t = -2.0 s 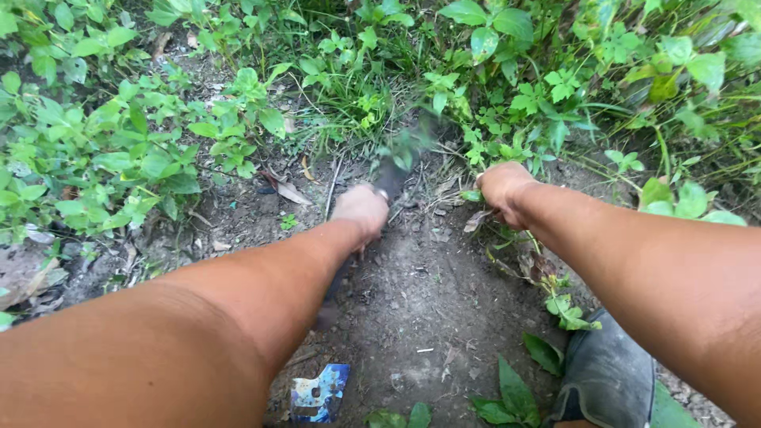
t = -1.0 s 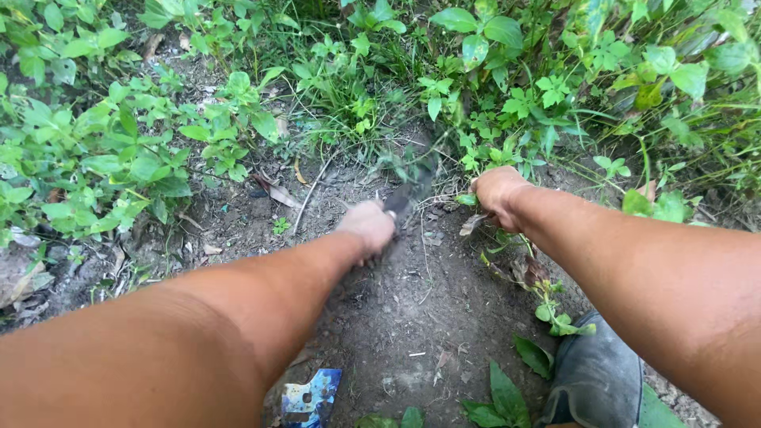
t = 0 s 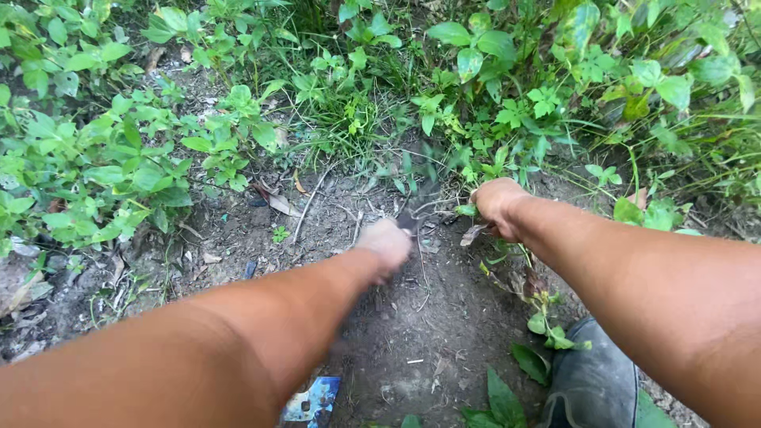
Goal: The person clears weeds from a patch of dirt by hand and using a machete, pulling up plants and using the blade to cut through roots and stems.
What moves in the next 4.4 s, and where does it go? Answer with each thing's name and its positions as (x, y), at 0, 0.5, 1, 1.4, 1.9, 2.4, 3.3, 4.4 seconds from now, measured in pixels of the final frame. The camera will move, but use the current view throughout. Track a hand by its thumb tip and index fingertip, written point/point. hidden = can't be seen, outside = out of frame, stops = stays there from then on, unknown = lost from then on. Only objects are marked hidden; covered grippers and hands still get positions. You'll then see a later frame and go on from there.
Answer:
machete with black handle: (390, 241) (386, 234) (358, 258) (357, 249) (384, 234) (434, 224) (477, 229) (456, 228)
bunch of leafy vine stems: (518, 254) (542, 271) (551, 234) (555, 239) hidden hidden hidden hidden
left hand: (405, 233)/(400, 250) (397, 228)/(387, 228) (369, 249)/(359, 250) (366, 242)/(361, 240) (394, 237)/(400, 238) (428, 224)/(428, 224) (392, 167)/(395, 138) (375, 162)/(382, 139)
right hand: (477, 211)/(470, 211) (530, 256)/(509, 236) (523, 226)/(517, 221) (548, 248)/(550, 244) (455, 267)/(451, 257) (429, 251)/(426, 236) (471, 236)/(470, 229) (454, 237)/(451, 201)

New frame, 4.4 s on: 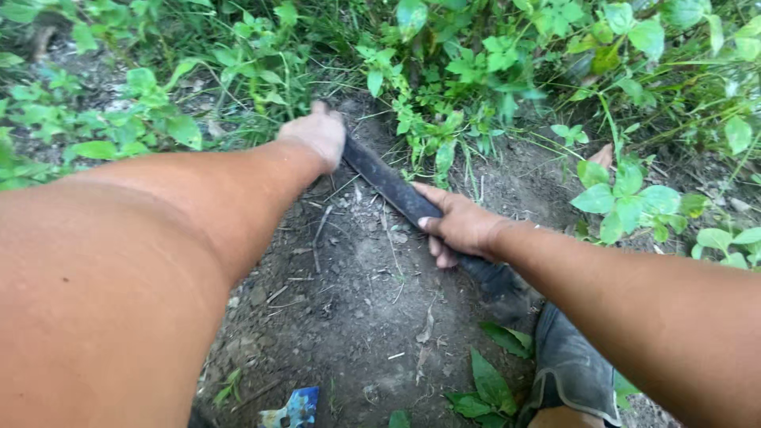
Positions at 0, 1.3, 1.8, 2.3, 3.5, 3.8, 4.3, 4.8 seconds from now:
machete with black handle: (422, 214) (440, 211) (425, 213) (413, 249) (400, 168) (409, 155) (396, 217) (398, 177)
clump of grass and weeds: (283, 117) (291, 212) (290, 196) (250, 214) (294, 154) (286, 162) (245, 240) (270, 209)
left hand: (326, 149)/(331, 122) (311, 202)/(301, 197) (303, 158)/(304, 134) (267, 204)/(262, 204) (298, 122)/(298, 116) (288, 134)/(282, 127) (266, 196)/(245, 215) (265, 169)/(266, 130)
right hand: (421, 225)/(414, 185) (435, 209)/(451, 168) (422, 225)/(421, 189) (410, 264)/(397, 227) (398, 182)/(393, 145) (400, 166)/(403, 129) (395, 230)/(380, 205) (391, 195)/(386, 160)

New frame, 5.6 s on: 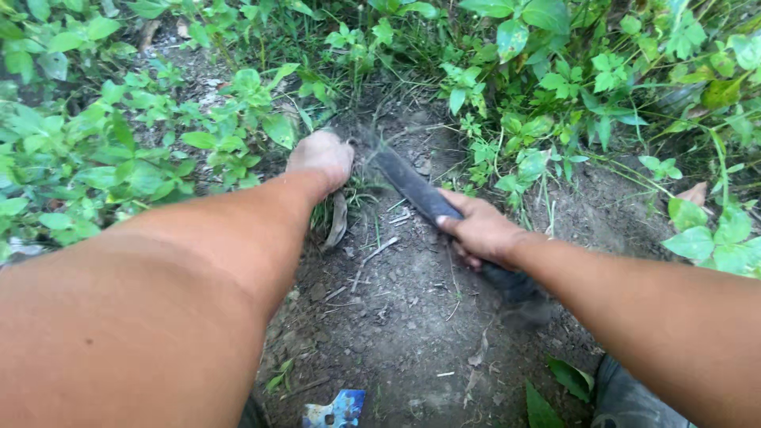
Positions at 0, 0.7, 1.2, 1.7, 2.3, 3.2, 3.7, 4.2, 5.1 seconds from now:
machete with black handle: (442, 214) (439, 201) (425, 207) (421, 227) (410, 262) (414, 226) (388, 225) (381, 229) (402, 216)
clump of grass and weeds: (333, 200) (292, 245) (312, 251) (293, 235) (253, 267) (294, 219) (281, 248) (279, 208) (273, 230)
left hand: (346, 150)/(338, 153) (304, 202)/(289, 193) (322, 219)/(326, 196) (290, 197)/(297, 168) (274, 223)/(250, 222) (295, 184)/(296, 173) (293, 207)/(293, 193) (270, 176)/(273, 166) (269, 189)/(268, 189)
right hand: (438, 225)/(426, 194) (430, 208)/(430, 175) (419, 215)/(416, 180) (426, 233)/(413, 229) (408, 277)/(395, 232) (406, 243)/(401, 196) (376, 243)/(376, 196) (378, 245)/(368, 201) (391, 239)/(382, 200)

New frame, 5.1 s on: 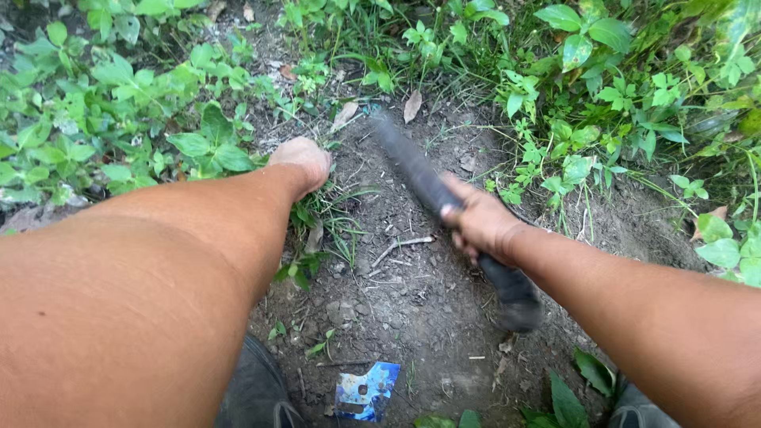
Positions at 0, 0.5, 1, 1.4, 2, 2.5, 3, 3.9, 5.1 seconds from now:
machete with black handle: (447, 207) (454, 197) (458, 202) (412, 244) (412, 241) (416, 267) (445, 292) (399, 275) (391, 226)
clump of grass and weeds: (316, 208) (298, 252) (301, 249) (295, 225) (289, 242) (270, 253) (282, 288) (223, 293) (256, 246)
left hand: (320, 168)/(316, 169) (329, 206)/(314, 204) (315, 222)/(321, 207) (302, 187)/(301, 179) (298, 201)/(295, 199) (236, 221)/(230, 230) (255, 243)/(250, 261) (209, 253)/(184, 259) (243, 216)/(252, 207)
right hand: (436, 226)/(428, 190) (444, 201)/(460, 159) (453, 212)/(469, 171) (410, 253)/(399, 214) (404, 250)/(389, 214) (411, 274)/(396, 238) (442, 295)/(427, 262) (398, 284)/(379, 244) (380, 240)/(374, 192)

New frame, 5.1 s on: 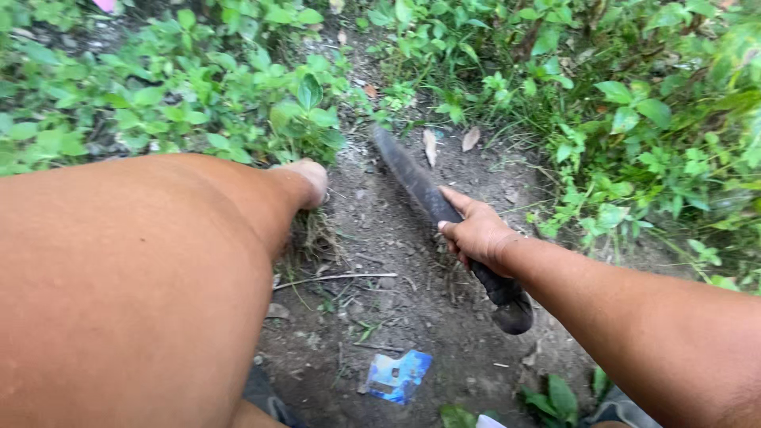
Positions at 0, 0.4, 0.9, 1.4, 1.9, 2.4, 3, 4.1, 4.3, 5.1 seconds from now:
machete with black handle: (447, 219) (437, 233) (450, 218) (450, 211) (433, 228) (420, 229) (410, 228) (403, 241) (428, 212) (414, 232)
clump of grass and weeds: (309, 224) (305, 235) (338, 224) (345, 224) (350, 198) (330, 191) (322, 204) (307, 213) (306, 211) (319, 204)
left hand: (305, 194)/(311, 189) (300, 205)/(301, 202) (356, 191)/(353, 192) (356, 185)/(358, 181) (357, 155)/(386, 131) (326, 145)/(325, 141) (336, 161)/(353, 146) (318, 168)/(315, 162) (312, 164)/(310, 151) (332, 166)/(316, 162)
right hand: (438, 228)/(435, 189) (433, 244)/(430, 205) (442, 229)/(449, 198) (436, 221)/(447, 189) (428, 234)/(432, 200) (420, 227)/(424, 194) (406, 236)/(403, 204) (409, 228)/(409, 202) (423, 220)/(422, 191) (410, 238)/(403, 214)

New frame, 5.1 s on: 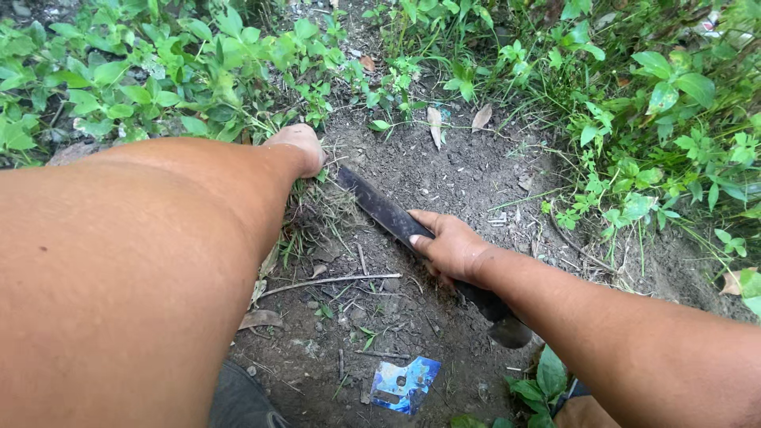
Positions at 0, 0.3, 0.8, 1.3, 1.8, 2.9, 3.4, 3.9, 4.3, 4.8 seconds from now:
machete with black handle: (417, 235) (453, 207) (406, 235) (457, 196) (412, 250) (429, 213) (425, 195) (423, 188) (403, 223) (367, 217)
clump of grass and weeds: (312, 199) (301, 206) (290, 205) (304, 201) (255, 176) (259, 208) (302, 177) (312, 171) (255, 219) (245, 226)
left hand: (326, 157)/(307, 152) (294, 145)/(292, 140) (296, 160)/(297, 139) (304, 182)/(303, 169) (241, 161)/(238, 157) (281, 173)/(267, 167) (335, 126)/(346, 108) (320, 138)/(317, 137) (252, 174)/(248, 178) (270, 182)/(261, 168)
right hand: (414, 243)/(404, 214) (446, 213)/(441, 182) (401, 241)/(393, 213) (450, 200)/(445, 173) (409, 256)/(405, 220) (421, 228)/(417, 195) (418, 202)/(418, 171) (419, 198)/(416, 164) (402, 224)/(398, 184) (366, 222)/(360, 181)

